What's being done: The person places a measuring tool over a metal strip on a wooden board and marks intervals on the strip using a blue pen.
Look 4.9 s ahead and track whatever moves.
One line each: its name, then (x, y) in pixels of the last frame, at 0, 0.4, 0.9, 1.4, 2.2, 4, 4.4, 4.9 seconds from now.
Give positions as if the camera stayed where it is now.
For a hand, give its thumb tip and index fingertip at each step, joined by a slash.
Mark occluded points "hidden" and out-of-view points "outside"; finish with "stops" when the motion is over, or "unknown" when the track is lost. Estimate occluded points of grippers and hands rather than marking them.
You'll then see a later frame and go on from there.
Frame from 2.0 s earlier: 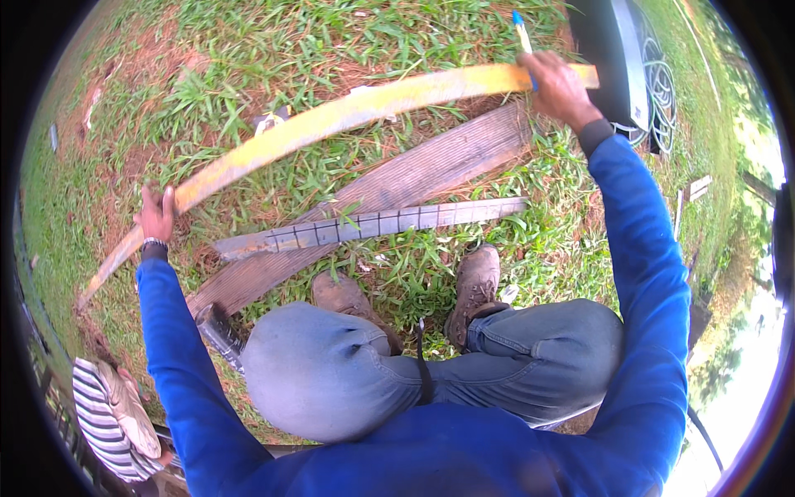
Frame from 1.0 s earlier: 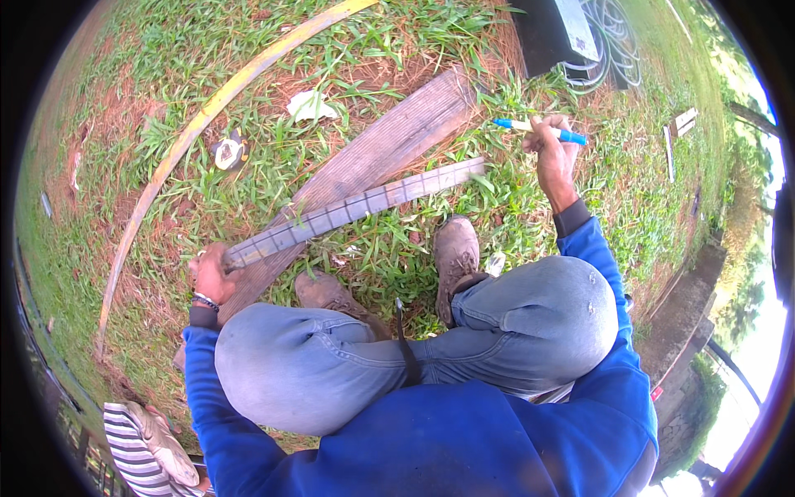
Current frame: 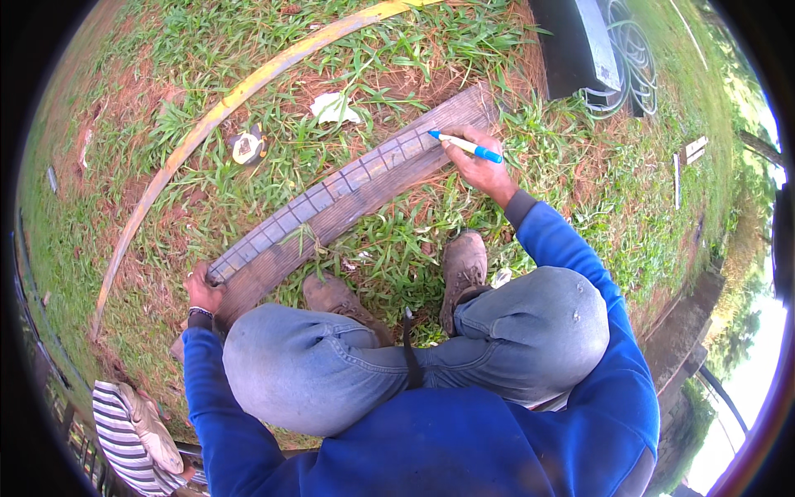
blue and cream marker pen: (466, 145) (460, 145) (460, 143) (462, 143) (463, 141) (446, 151) stops
right hand: (447, 145)/(445, 134) (442, 145)/(441, 132) (441, 144)/(439, 132) (443, 143)/(442, 133) (443, 141)/(442, 133) (427, 151)/(424, 141) stops

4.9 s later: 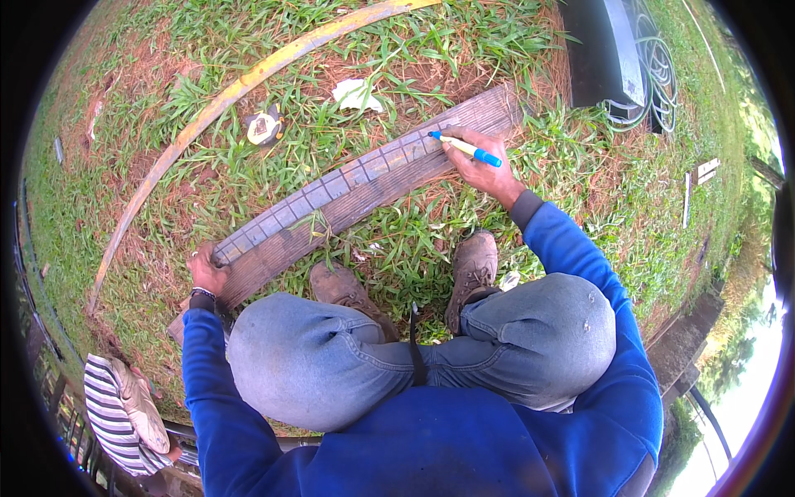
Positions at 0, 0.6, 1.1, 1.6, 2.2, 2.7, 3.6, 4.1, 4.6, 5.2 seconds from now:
blue and cream marker pen: (466, 148) (481, 161) (451, 216) stops
right hand: (447, 147)/(445, 135) (457, 164)/(453, 154) (433, 230)/(426, 222) (435, 229)/(428, 222) stops

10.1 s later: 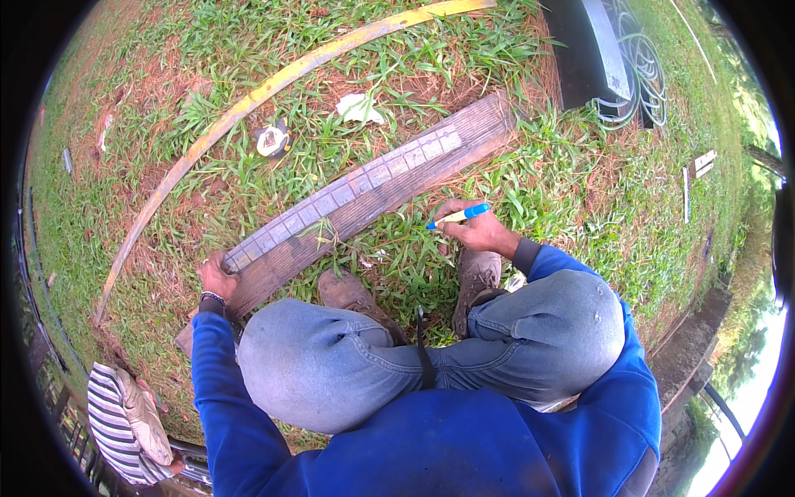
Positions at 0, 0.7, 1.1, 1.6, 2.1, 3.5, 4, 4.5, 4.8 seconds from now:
gray notched metal strip: (342, 191) (342, 191) (341, 190) (340, 191) (362, 174) (376, 176) stops
left hand: (234, 276)/(228, 258) (233, 277)/(229, 257) (234, 276)/(228, 257) (233, 276)/(228, 257) (248, 256)/(241, 241) (271, 258)/(256, 233) stops

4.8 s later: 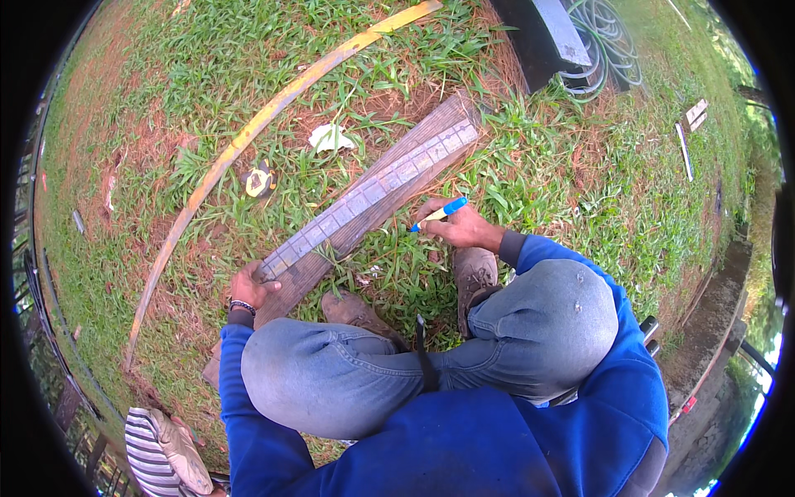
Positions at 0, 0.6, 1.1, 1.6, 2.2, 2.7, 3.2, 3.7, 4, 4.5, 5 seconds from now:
blue and cream marker pen: (439, 214) (439, 214) (440, 215) (440, 215) (439, 214) (440, 215) (439, 215) (463, 177) (468, 153) stops
right hand: (427, 228)/(422, 225) (426, 228)/(421, 225) (428, 229)/(422, 224) (426, 228)/(422, 225) (427, 229)/(423, 224) (427, 230)/(422, 225) (428, 229)/(423, 226) (440, 182)/(439, 177) (451, 154)/(450, 147) stops

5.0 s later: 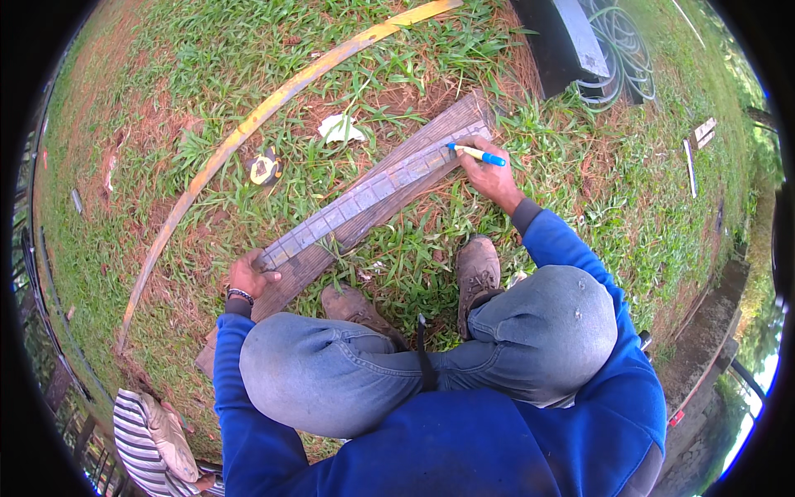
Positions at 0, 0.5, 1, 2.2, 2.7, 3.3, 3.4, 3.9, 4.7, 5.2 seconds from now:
blue and cream marker pen: (476, 153) (477, 154) (471, 153) (458, 157) (442, 165) (447, 165) (446, 164) (445, 166) (428, 177) (428, 174)
right hand: (459, 154)/(458, 147) (460, 153)/(459, 147) (454, 155)/(453, 147) (444, 160)/(442, 152) (427, 170)/(425, 161) (429, 169)/(427, 161) (428, 167)/(426, 159) (428, 169)/(427, 162) (412, 180)/(410, 171) (412, 179)/(411, 170)

